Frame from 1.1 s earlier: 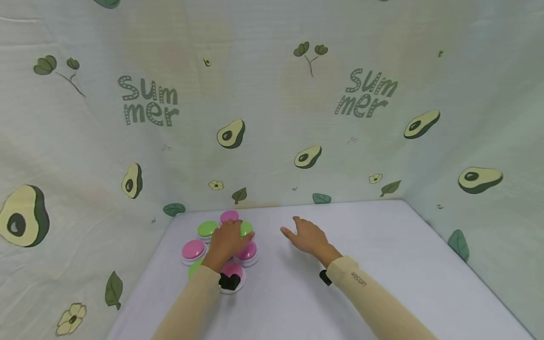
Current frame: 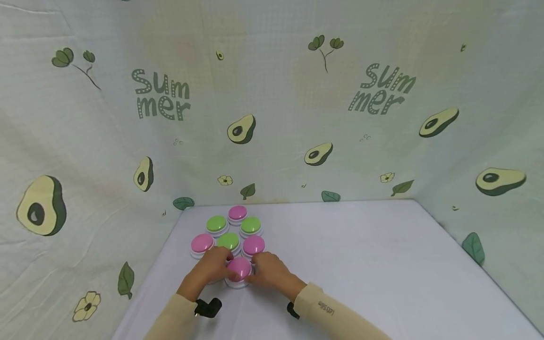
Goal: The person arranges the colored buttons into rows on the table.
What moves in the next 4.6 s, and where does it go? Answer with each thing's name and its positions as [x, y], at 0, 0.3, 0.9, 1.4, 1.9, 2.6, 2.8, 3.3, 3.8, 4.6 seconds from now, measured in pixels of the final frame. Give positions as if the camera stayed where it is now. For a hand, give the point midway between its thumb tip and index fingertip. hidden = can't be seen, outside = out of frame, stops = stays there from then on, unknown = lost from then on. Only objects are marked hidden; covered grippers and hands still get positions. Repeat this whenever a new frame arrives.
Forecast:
light pink button: [239, 271] [239, 271] [238, 271] [240, 271] [248, 268] [270, 260] [278, 257] [294, 244] [302, 231] [305, 226]
left hand: [235, 273] [234, 277] [234, 278] [236, 276] [244, 274] [266, 265] [273, 261] [290, 246] [298, 234] [300, 228]
right hand: [248, 279] [247, 279] [245, 279] [245, 278] [252, 274] [276, 265] [284, 260] [298, 246] [307, 234] [309, 228]

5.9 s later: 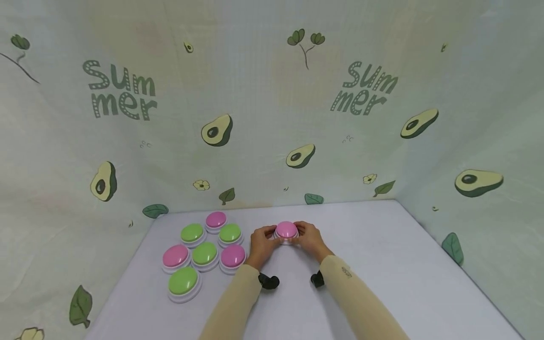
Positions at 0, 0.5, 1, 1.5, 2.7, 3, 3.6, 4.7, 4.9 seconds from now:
magenta pink button: [233, 258] [233, 258] [233, 258] [233, 258] [232, 257] [232, 257] [233, 258] [266, 258] [276, 255]
left hand: [281, 235] [280, 238] [276, 258] [255, 276] [224, 264] [227, 265] [228, 264] [260, 261] [270, 259]
right hand: [294, 234] [294, 235] [294, 238] [282, 241] [238, 262] [238, 261] [238, 262] [271, 262] [281, 259]

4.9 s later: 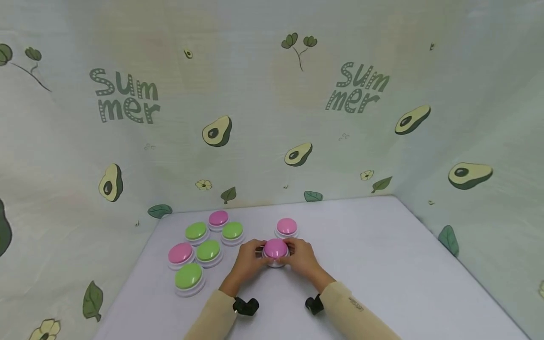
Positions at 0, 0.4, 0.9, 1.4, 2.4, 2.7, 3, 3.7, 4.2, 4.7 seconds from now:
magenta pink button: [275, 250] [293, 248] [312, 239] [317, 230] [315, 225] stops
left hand: [271, 254] [288, 251] [307, 244] [313, 237] [313, 235] [314, 236] [314, 236] [312, 240] [307, 254] [258, 264]
right hand: [281, 254] [298, 251] [319, 242] [324, 233] [321, 227] [321, 227] [321, 228] [321, 229] [324, 233] [281, 238]

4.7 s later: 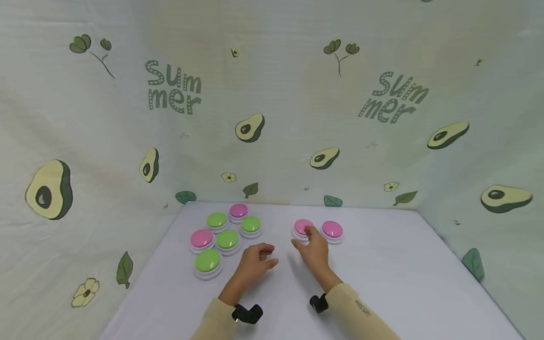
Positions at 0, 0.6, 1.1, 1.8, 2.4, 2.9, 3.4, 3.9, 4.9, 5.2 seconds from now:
green button: [208, 263] [208, 263] [209, 261] [209, 261] [222, 267] [245, 266] [277, 260] [309, 255] [359, 245] [363, 241]
left hand: [277, 259] [211, 253] [202, 264] [201, 268] [214, 273] [239, 272] [271, 266] [303, 259] [354, 257] [360, 255]
right hand: [301, 237] [234, 258] [219, 264] [215, 266] [227, 271] [251, 271] [283, 266] [315, 260] [366, 249] [370, 245]

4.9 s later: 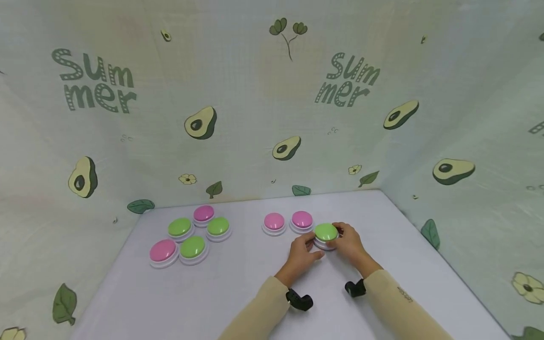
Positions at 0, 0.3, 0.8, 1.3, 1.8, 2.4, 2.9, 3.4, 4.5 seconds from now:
green button: [326, 234] [331, 230] [330, 223] stops
left hand: [322, 246] [329, 244] [331, 239] [331, 236] [330, 236] [331, 235] [331, 237] [318, 254] [185, 261]
right hand: [334, 237] [337, 232] [338, 224] [336, 222] [335, 221] [335, 221] [337, 223] [335, 222] [209, 252]

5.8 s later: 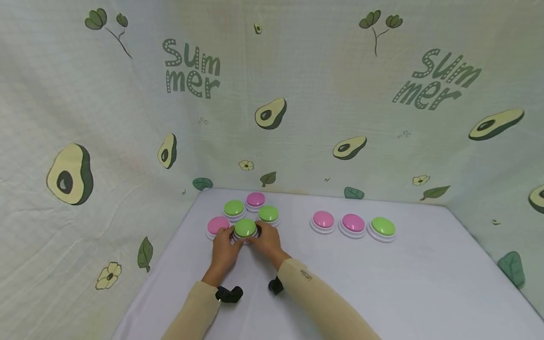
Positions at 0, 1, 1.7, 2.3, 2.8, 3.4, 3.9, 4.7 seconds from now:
green button: [246, 230] [264, 236] [318, 243] [375, 250] [408, 250] [418, 239] [419, 234] [417, 232]
left hand: [238, 236] [258, 242] [313, 249] [370, 257] [406, 260] [421, 254] [422, 248] [421, 249]
right hand: [251, 233] [269, 240] [327, 248] [387, 257] [422, 258] [432, 246] [431, 240] [429, 238]

